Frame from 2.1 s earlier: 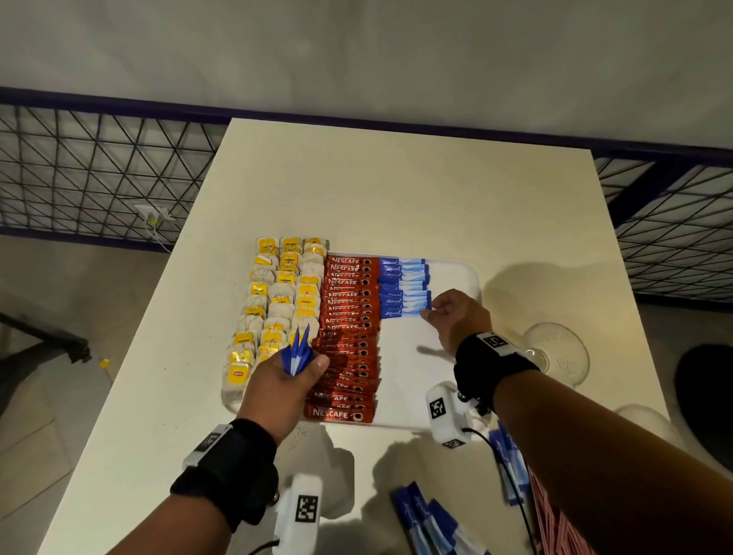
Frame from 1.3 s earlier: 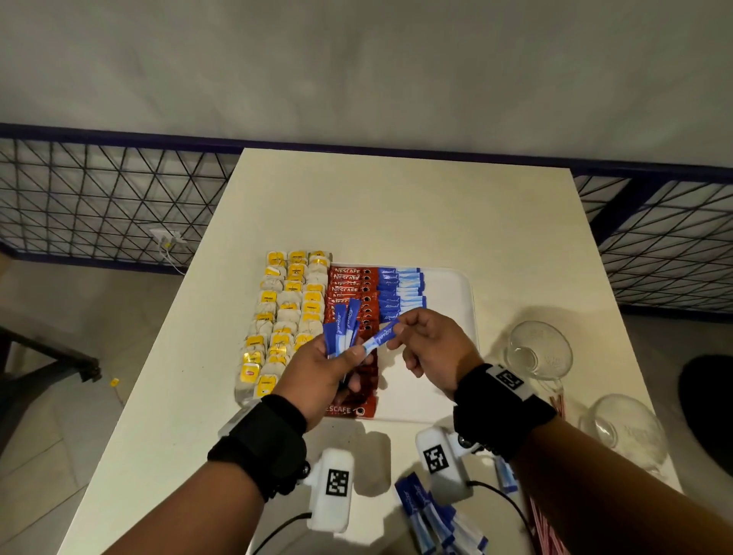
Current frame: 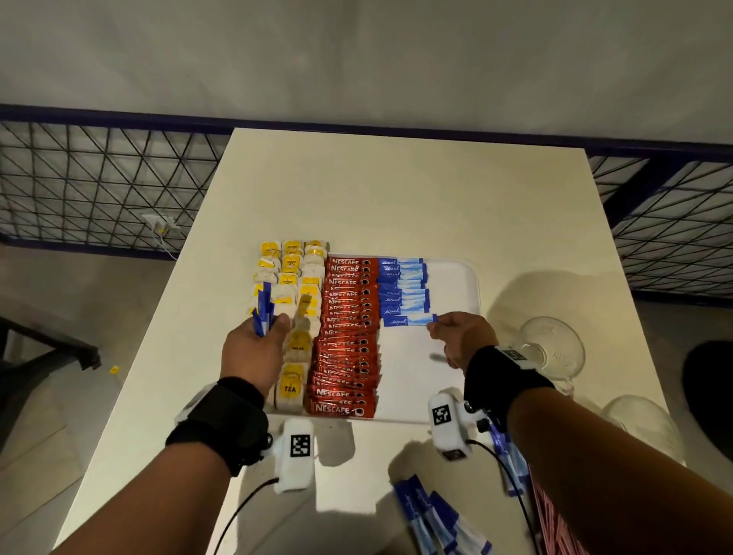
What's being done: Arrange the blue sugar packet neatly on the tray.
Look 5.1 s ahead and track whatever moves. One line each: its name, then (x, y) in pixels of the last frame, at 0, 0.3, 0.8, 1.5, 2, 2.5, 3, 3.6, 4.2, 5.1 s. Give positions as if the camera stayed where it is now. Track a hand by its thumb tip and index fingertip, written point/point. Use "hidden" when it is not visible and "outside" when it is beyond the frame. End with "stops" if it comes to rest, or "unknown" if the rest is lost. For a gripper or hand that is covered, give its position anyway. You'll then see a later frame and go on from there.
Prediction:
small bunch of blue sugar packets: (262, 311) (222, 324) (221, 324) (337, 332) (304, 326) (350, 340) (328, 333) (315, 335) (312, 337) (350, 327)
blue sugar packet: hidden hidden hidden (347, 320) (376, 321) (392, 334) (407, 328) (406, 327) (404, 327) (396, 327)
left hand: (281, 314)/(284, 327) (236, 333)/(236, 348) (234, 332)/(231, 345) (348, 335)/(341, 340) (331, 323)/(341, 336) (375, 338)/(376, 353) (356, 331)/(352, 341) (341, 333)/(341, 343) (338, 335)/(336, 345) (377, 327)/(365, 351)
right hand: (425, 325)/(432, 329) (424, 317)/(434, 325) (423, 320)/(433, 325) (352, 304)/(350, 314) (408, 296)/(406, 308) (389, 325)/(389, 330) (424, 335)/(425, 330) (427, 323)/(432, 324) (423, 319)/(436, 317) (418, 305)/(417, 308)

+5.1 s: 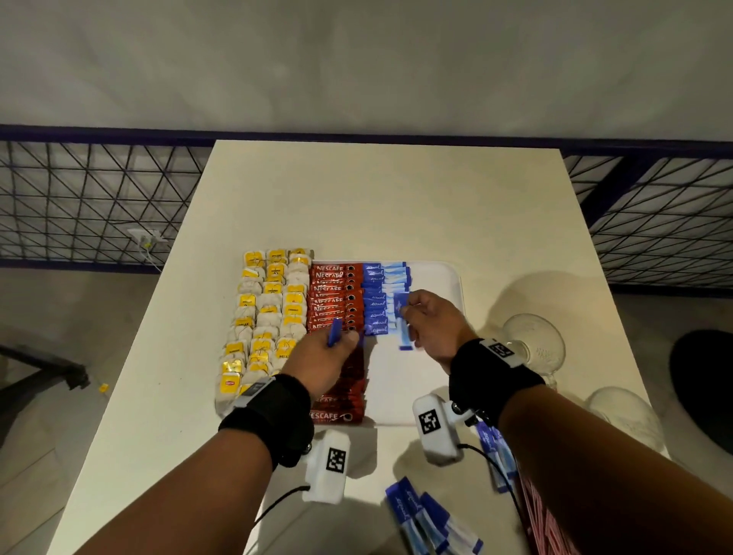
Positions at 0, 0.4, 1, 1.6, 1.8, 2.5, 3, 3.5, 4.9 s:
small bunch of blue sugar packets: (334, 333) (342, 316) (307, 315) (321, 316) (346, 320) (335, 316) (310, 322) (309, 324) hidden
blue sugar packet: (403, 320) (389, 332) (385, 338) (375, 336) (375, 336) (375, 336) (375, 336) (375, 336) hidden
blue sugar packet: hidden hidden hidden hidden (360, 324) (386, 346) (381, 345) (378, 342) hidden
left hand: (360, 332)/(350, 356) (364, 324)/(359, 337) (326, 314)/(320, 331) (331, 332)/(334, 327) (356, 333)/(360, 346) (355, 326)/(358, 339) (325, 319)/(333, 333) (324, 321)/(330, 338) (351, 334)/(353, 333)
right hand: (401, 308)/(400, 311) (379, 333)/(378, 332) (392, 335)/(391, 333) (378, 317)/(386, 319) (361, 308)/(363, 318) (366, 338)/(372, 332) (387, 342)/(388, 341) (380, 334)/(385, 334) (370, 338)/(365, 332)

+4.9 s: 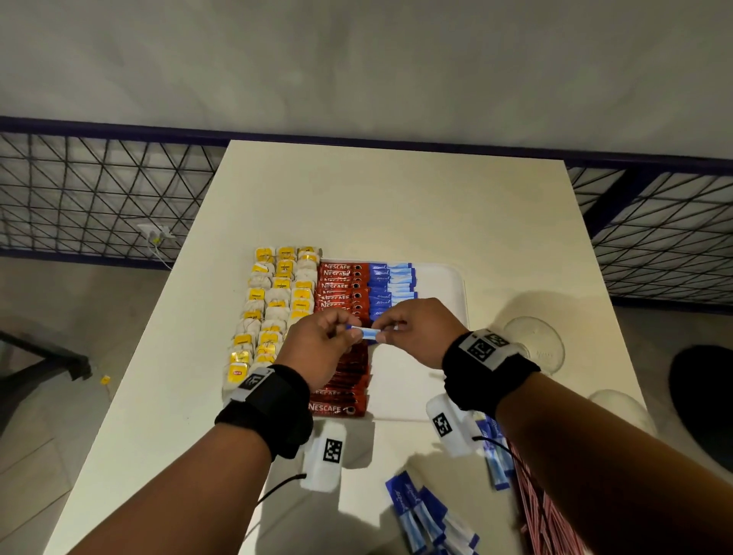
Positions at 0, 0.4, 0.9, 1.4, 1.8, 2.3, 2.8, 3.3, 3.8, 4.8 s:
large bunch of blue sugar packets: (428, 517) (428, 517) (428, 517) (428, 517) (428, 517) (428, 517) (425, 518) (430, 523) (417, 486) (386, 373)
blue sugar packet: (368, 333) (377, 328) (375, 330) (380, 345) (379, 347) (391, 346) stops
left hand: (357, 329)/(360, 327) (368, 314)/(366, 298) (360, 327)/(364, 331) (225, 340)/(226, 338) (228, 342)/(231, 341) (348, 449)/(345, 450) outside/(392, 548) outside (391, 533)/(394, 505) (405, 385)/(412, 394)
right hand: (376, 333)/(371, 328) (374, 333)/(385, 331) (382, 328)/(376, 319) (387, 338)/(384, 334) (385, 337)/(384, 336) (387, 401)/(389, 393) (461, 535)/(464, 505) outside/(443, 500) (439, 500)/(431, 472) (402, 405)/(401, 406)

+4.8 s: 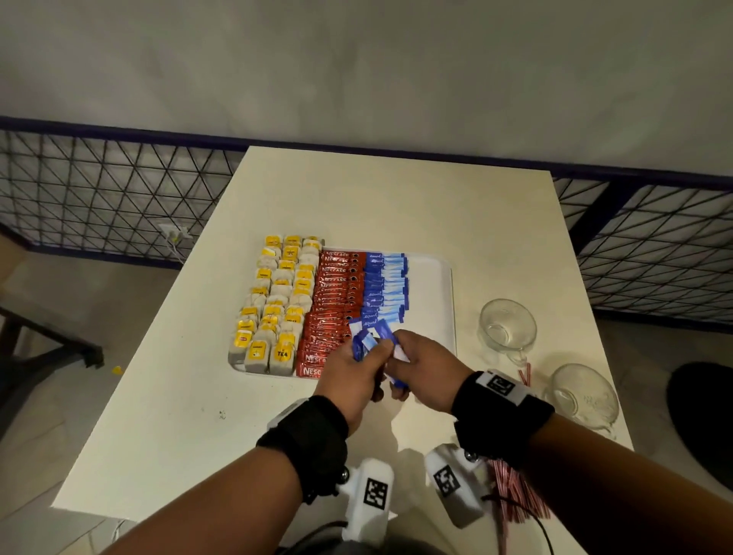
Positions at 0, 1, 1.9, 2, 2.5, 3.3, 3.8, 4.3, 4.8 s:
large bunch of blue sugar packets: (374, 342) (340, 337) (294, 347) (297, 346) (301, 349) (301, 345) (343, 345) (320, 315) (322, 312)
blue sugar packet: hidden (380, 346) (380, 329) (380, 328) (378, 328) (369, 326) hidden hidden hidden
blue sugar packet: hidden hidden hidden hidden hidden hidden (351, 318) (367, 315) (367, 315)
left hand: (386, 341)/(393, 350) (357, 343)/(353, 347) (310, 346)/(305, 348) (314, 347)/(310, 346) (317, 348)/(315, 345) (319, 346)/(313, 351) (357, 351)/(362, 352) (339, 309)/(338, 318) (342, 313)/(347, 305)
right hand: (384, 358)/(383, 360) (376, 346)/(373, 341) (387, 324)/(399, 306) (390, 316)/(399, 294) (381, 326)/(385, 313) (365, 316)/(371, 312) (359, 308)/(358, 312) (387, 298)/(387, 308) (383, 309)/(387, 312)

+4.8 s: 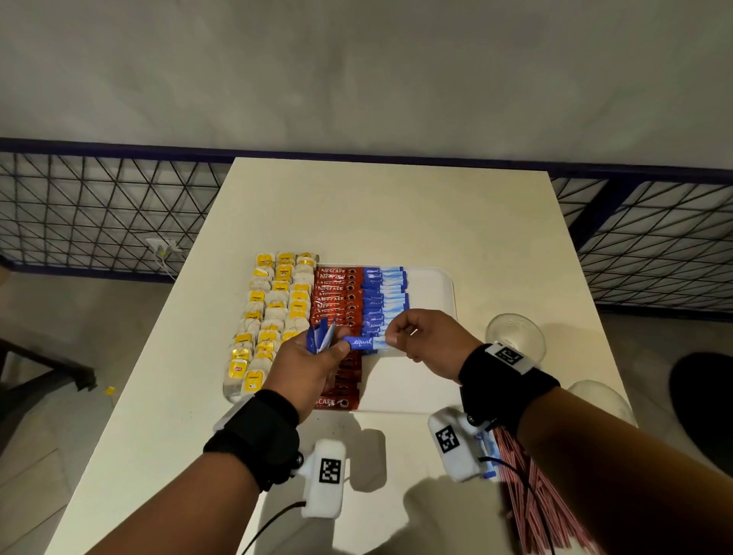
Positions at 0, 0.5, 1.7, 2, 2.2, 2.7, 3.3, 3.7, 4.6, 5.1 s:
large bunch of blue sugar packets: (321, 338) (311, 353) (296, 360) (317, 366) (321, 368) (318, 346) (294, 360) (284, 364) (281, 368) (312, 369)
blue sugar packet: (369, 343) (382, 353) (373, 354) hidden hidden hidden (377, 355) (377, 355) hidden hidden
blue sugar packet: hidden hidden hidden hidden (344, 359) (364, 347) (383, 361) (378, 361) (372, 360) hidden
left hand: (343, 341)/(347, 332) (328, 353)/(327, 343) (313, 360)/(314, 353) (325, 367)/(331, 360) (343, 364)/(348, 366) (334, 346)/(336, 353) (312, 356)/(310, 364) (298, 360)/(297, 372) (297, 364)/(295, 378) (331, 362)/(336, 371)
right hand: (386, 335)/(390, 339) (396, 347)/(393, 351) (378, 345)/(382, 342) (361, 330)/(364, 334) (341, 344)/(343, 345) (372, 334)/(382, 341) (396, 355)/(393, 364) (395, 353)/(390, 359) (375, 347)/(379, 347) (339, 342)/(339, 343)

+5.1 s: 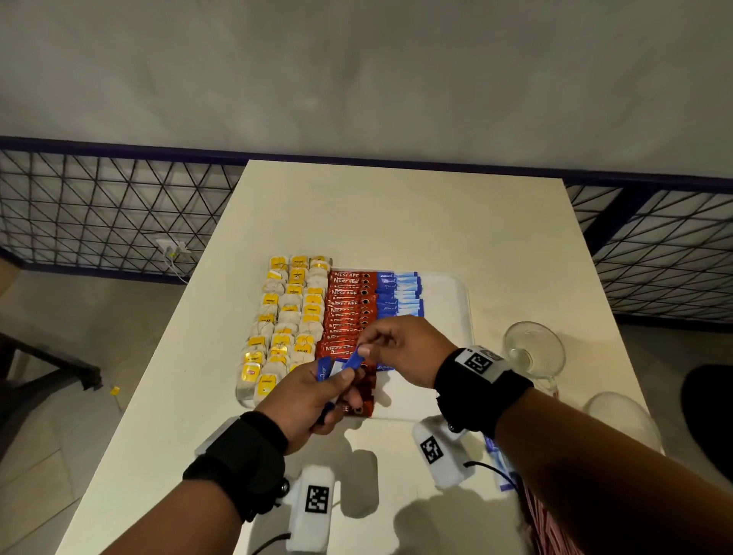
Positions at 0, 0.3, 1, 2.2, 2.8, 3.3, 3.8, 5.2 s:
large bunch of blue sugar packets: (329, 374) (318, 363) (338, 357) (224, 369) (310, 364) (336, 363) (370, 375) (241, 364)
blue sugar packet: (353, 363) (367, 352) (394, 377) (389, 374) (395, 373) (395, 373) hidden hidden
blue sugar packet: hidden hidden hidden hidden hidden (388, 350) (390, 348) (395, 380)
left hand: (349, 367)/(353, 376) (343, 354)/(346, 368) (362, 353)/(363, 358) (238, 367)/(236, 376) (312, 352)/(324, 355) (364, 361)/(364, 376) (373, 378)/(377, 375) (253, 366)/(247, 378)
right hand: (357, 347)/(357, 348) (389, 334)/(397, 346) (392, 368)/(384, 365) (401, 357)/(400, 363) (370, 332)/(368, 335) (396, 330)/(397, 341) (388, 341)/(394, 354) (410, 372)/(403, 379)

